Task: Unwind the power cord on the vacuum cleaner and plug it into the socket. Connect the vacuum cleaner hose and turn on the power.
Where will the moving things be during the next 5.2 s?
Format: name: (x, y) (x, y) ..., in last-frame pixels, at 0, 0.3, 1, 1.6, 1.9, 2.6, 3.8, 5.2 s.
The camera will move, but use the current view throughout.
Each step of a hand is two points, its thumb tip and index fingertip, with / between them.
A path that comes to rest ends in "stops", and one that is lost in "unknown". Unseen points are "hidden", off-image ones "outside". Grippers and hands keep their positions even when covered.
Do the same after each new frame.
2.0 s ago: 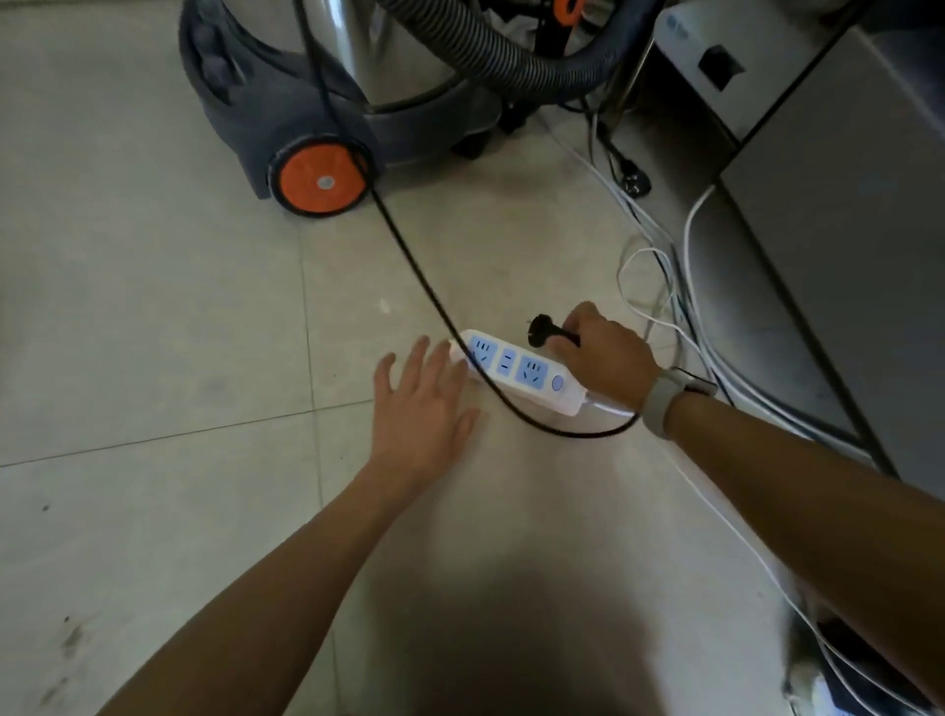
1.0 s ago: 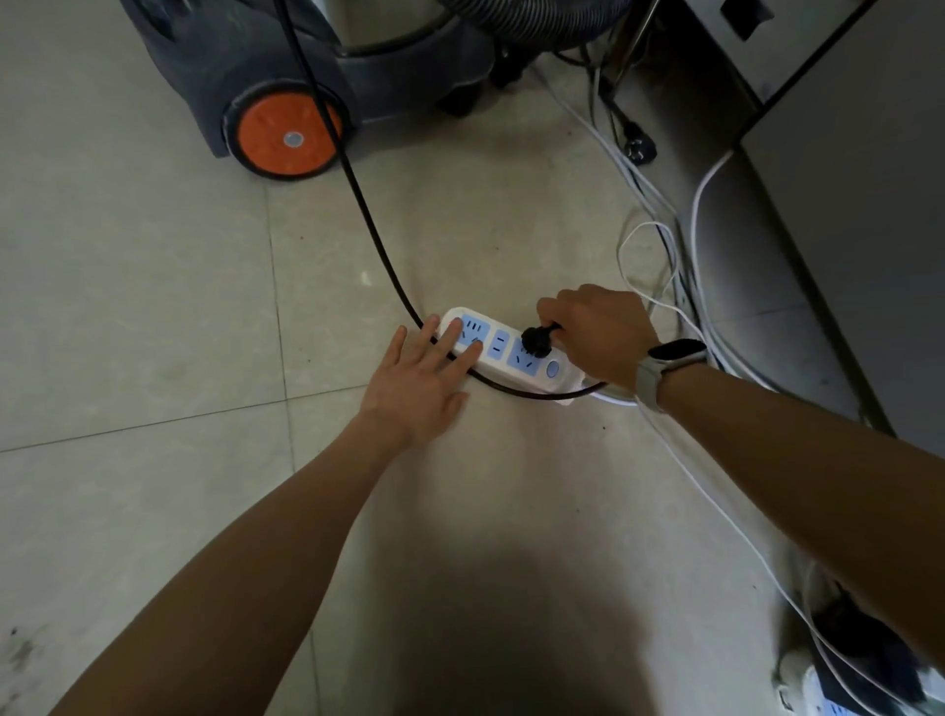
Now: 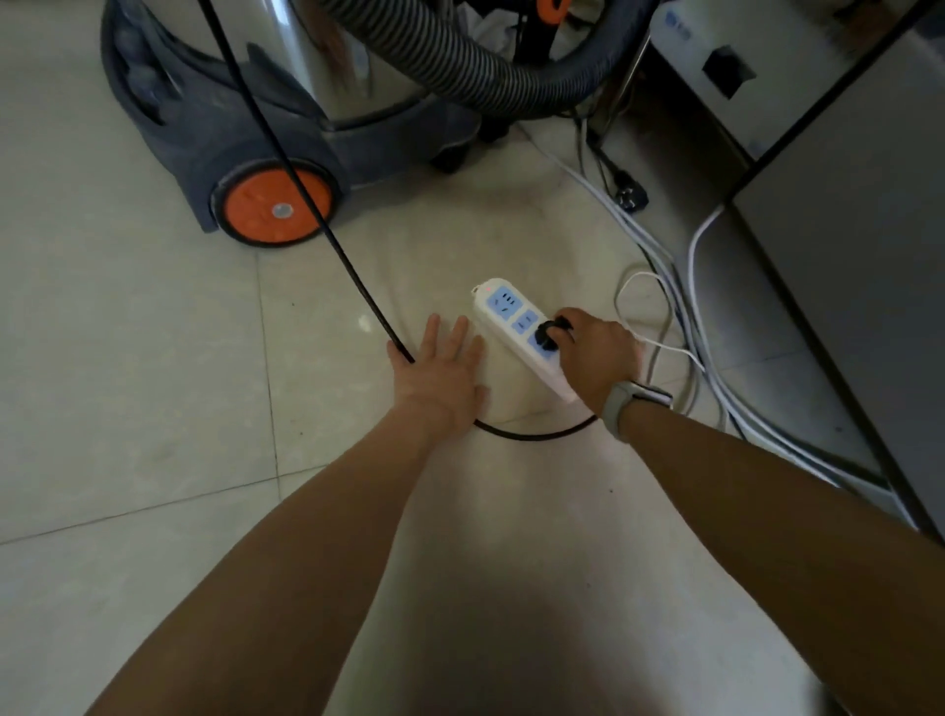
black power plug with cord: (549, 335) (561, 317) stops
white and blue power strip: (529, 331) (542, 303) stops
black vacuum hose with orange-trimmed handle and nozzle: (543, 29) (543, 29) (543, 29) (543, 29) outside outside outside outside
left hand: (483, 380)/(479, 327) (443, 389)/(443, 327) unknown
right hand: (559, 318)/(562, 323) (563, 314)/(581, 278) unknown

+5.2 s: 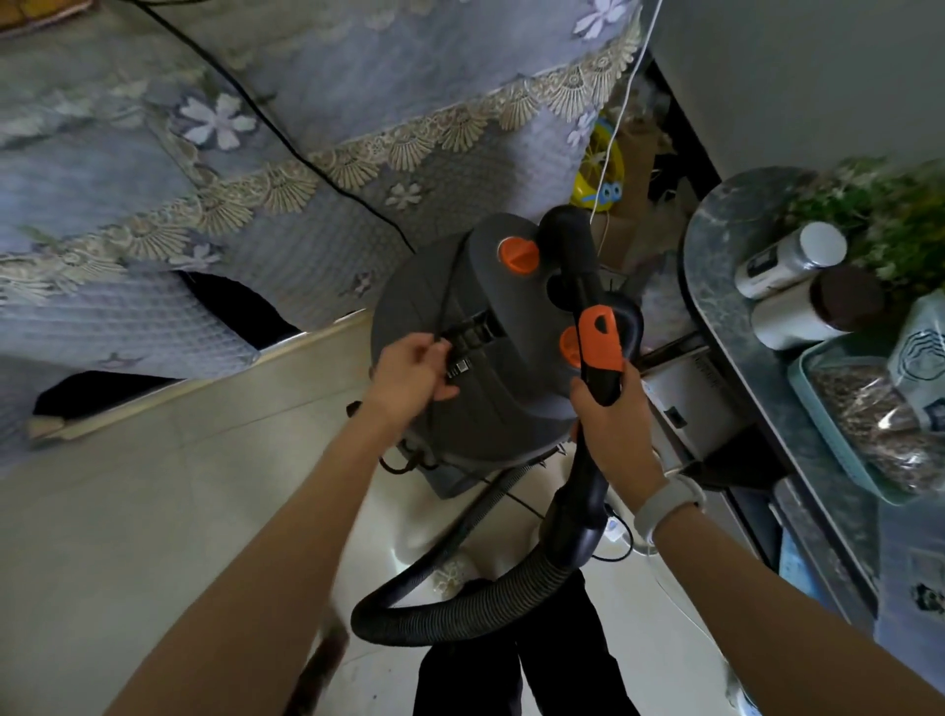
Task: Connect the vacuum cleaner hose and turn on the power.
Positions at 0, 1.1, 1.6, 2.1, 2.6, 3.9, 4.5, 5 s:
grey canister vacuum cleaner: (480, 340) (507, 334) (546, 322) (495, 349) (454, 353) (488, 328) (442, 314) (435, 312)
black vacuum hose with orange-trimmed handle and nozzle: (600, 376) (700, 376) (521, 426) (351, 462) (312, 438) (366, 502) (362, 541) (384, 549)
left hand: (438, 342)/(449, 351) (600, 380)/(566, 327) (510, 334)/(514, 344) (349, 401)/(342, 383) (309, 380)/(306, 363) (360, 449)/(355, 426) (343, 484)/(352, 493) (370, 490)/(377, 488)
right hand: (572, 379)/(589, 368) (675, 381)/(688, 374) (529, 456)/(514, 389) (452, 372)/(429, 331) (386, 354)/(410, 322) (469, 448)/(457, 366) (388, 394)/(394, 329) (487, 331)/(514, 329)

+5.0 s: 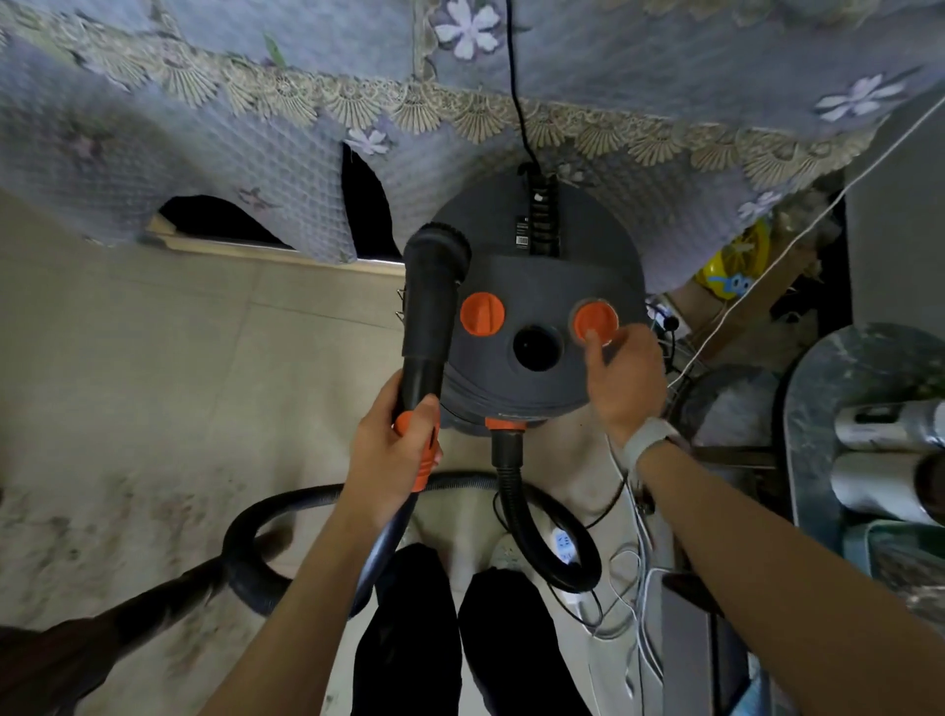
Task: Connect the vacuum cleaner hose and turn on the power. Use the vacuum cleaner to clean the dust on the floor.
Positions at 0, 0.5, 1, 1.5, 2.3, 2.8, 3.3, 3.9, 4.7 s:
black vacuum hose with orange-trimmed handle and nozzle: (412, 455) (412, 457) (351, 443) (318, 450) outside outside outside outside outside
left hand: (430, 396)/(439, 396) (426, 405)/(434, 406) (369, 390)/(371, 399) (338, 392)/(344, 391) outside/(291, 680) outside outside outside outside
right hand: (592, 326)/(614, 339) (599, 315)/(604, 331) (473, 309)/(494, 345) (486, 302)/(495, 327) outside outside outside outside outside

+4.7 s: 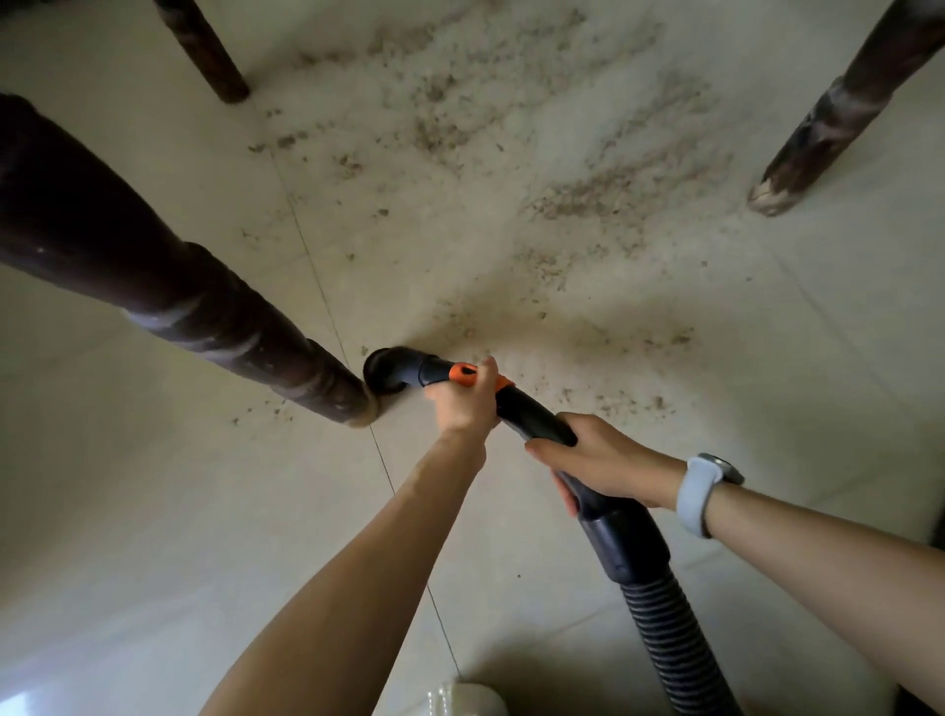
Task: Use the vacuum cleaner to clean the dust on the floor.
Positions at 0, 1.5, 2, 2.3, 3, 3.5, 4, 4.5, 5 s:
black vacuum hose with orange-trimmed handle and nozzle: (517, 406) (477, 347) (635, 433) (714, 493) (755, 385) (712, 415) (745, 315) (744, 333) (717, 495)
left hand: (487, 358)/(461, 382) (425, 439)/(449, 465) (631, 510)/(606, 510) (717, 565)/(685, 561) (761, 435)/(722, 444) (722, 479)/(684, 481) (747, 353)/(701, 366) (751, 373)/(700, 382) (731, 561)/(694, 568)
right hand: (528, 445)/(544, 452) (466, 272)/(466, 301) (628, 369)/(625, 389) (699, 420)/(700, 436) (751, 315)/(749, 342) (703, 348)/(693, 374) (754, 247)/(736, 277) (745, 262)/(736, 291) (714, 417)/(704, 447)

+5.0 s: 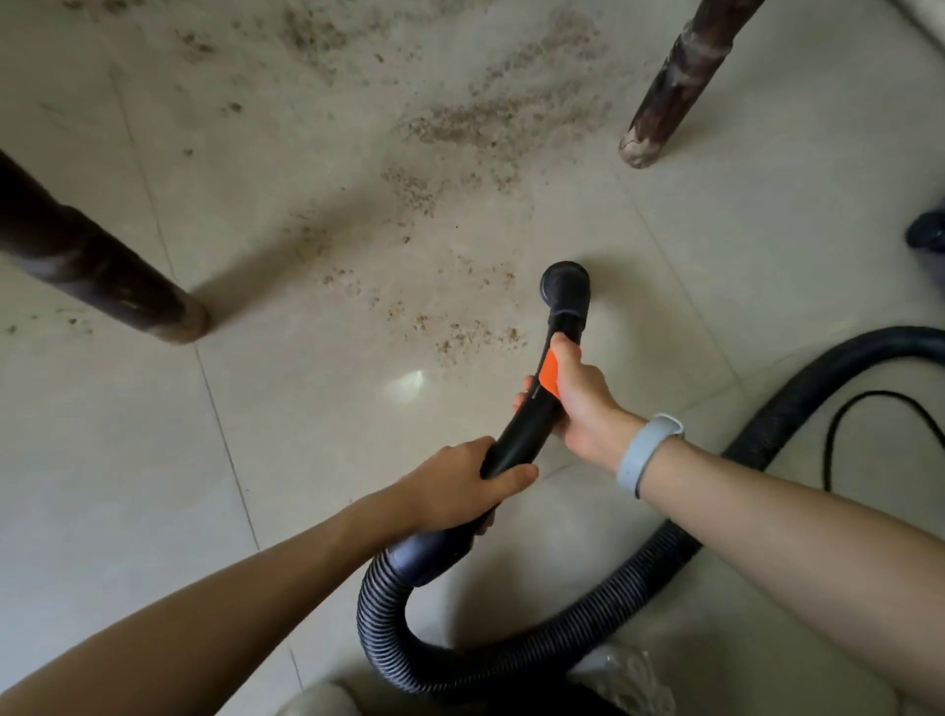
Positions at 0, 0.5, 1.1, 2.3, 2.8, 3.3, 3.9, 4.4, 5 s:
black vacuum hose with orange-trimmed handle and nozzle: (539, 409) (533, 525) (484, 490) (302, 400) (353, 405) (389, 439) (349, 372) (384, 402) (350, 450)
left hand: (538, 467)/(507, 478) (534, 571)/(502, 588) (491, 531)/(467, 559) (305, 430)/(336, 463) (351, 464)/(373, 527) (285, 440)/(236, 411) (279, 446)/(235, 415) (250, 520)/(190, 479) (283, 605)/(215, 557)
right hand: (548, 337)/(537, 366) (549, 443)/(540, 477) (486, 412)/(484, 439) (255, 343)/(277, 365) (317, 372)/(335, 401) (349, 440)/(372, 436) (340, 410)/(361, 397) (384, 444)/(403, 433) (370, 491)/(383, 472)

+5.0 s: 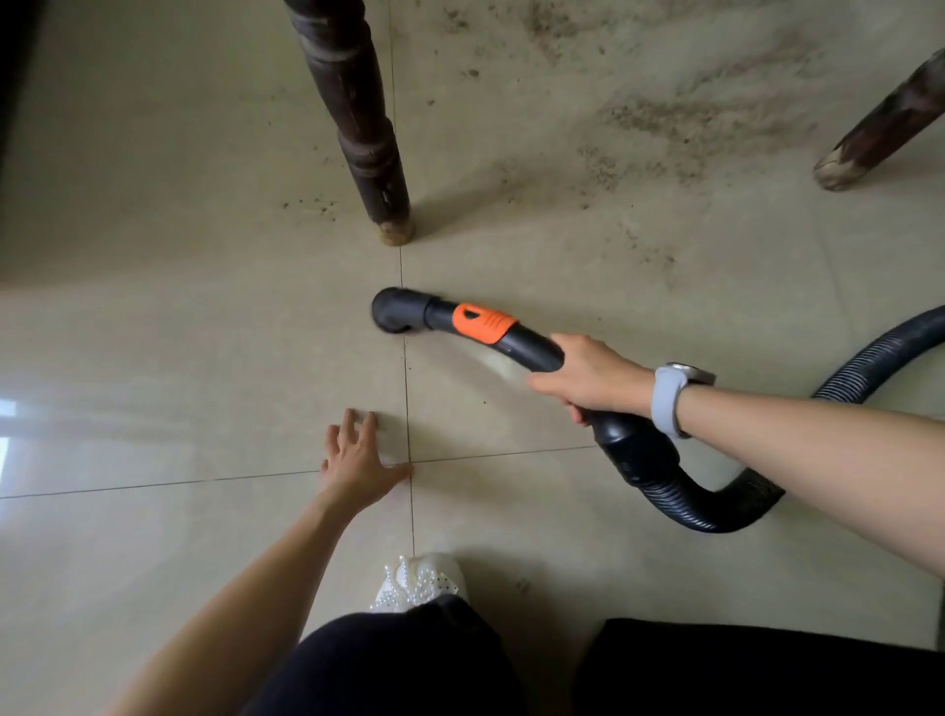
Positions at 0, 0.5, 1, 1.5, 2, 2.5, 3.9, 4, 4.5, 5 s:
black vacuum hose with orange-trimmed handle and nozzle: (524, 344) (548, 337) (554, 357) (499, 315) (560, 415) (559, 387) (633, 422) (620, 438) (736, 414) (751, 393)
left hand: (412, 465)/(371, 414) (415, 458)/(374, 402) (406, 459)/(374, 404) (404, 457)/(375, 403) (394, 452)/(354, 401) (432, 465)/(396, 404) (412, 452)/(397, 406) (413, 451)/(396, 406) (490, 447)/(476, 393) (531, 452)/(525, 394)
right hand: (530, 380)/(544, 370) (548, 374)/(560, 364) (568, 394)/(578, 384) (509, 348)/(518, 335) (588, 450)/(595, 435) (589, 424)/(556, 371) (646, 441)/(647, 409) (636, 455)/(637, 425) (749, 434)/(757, 414) (762, 410)/(775, 389)

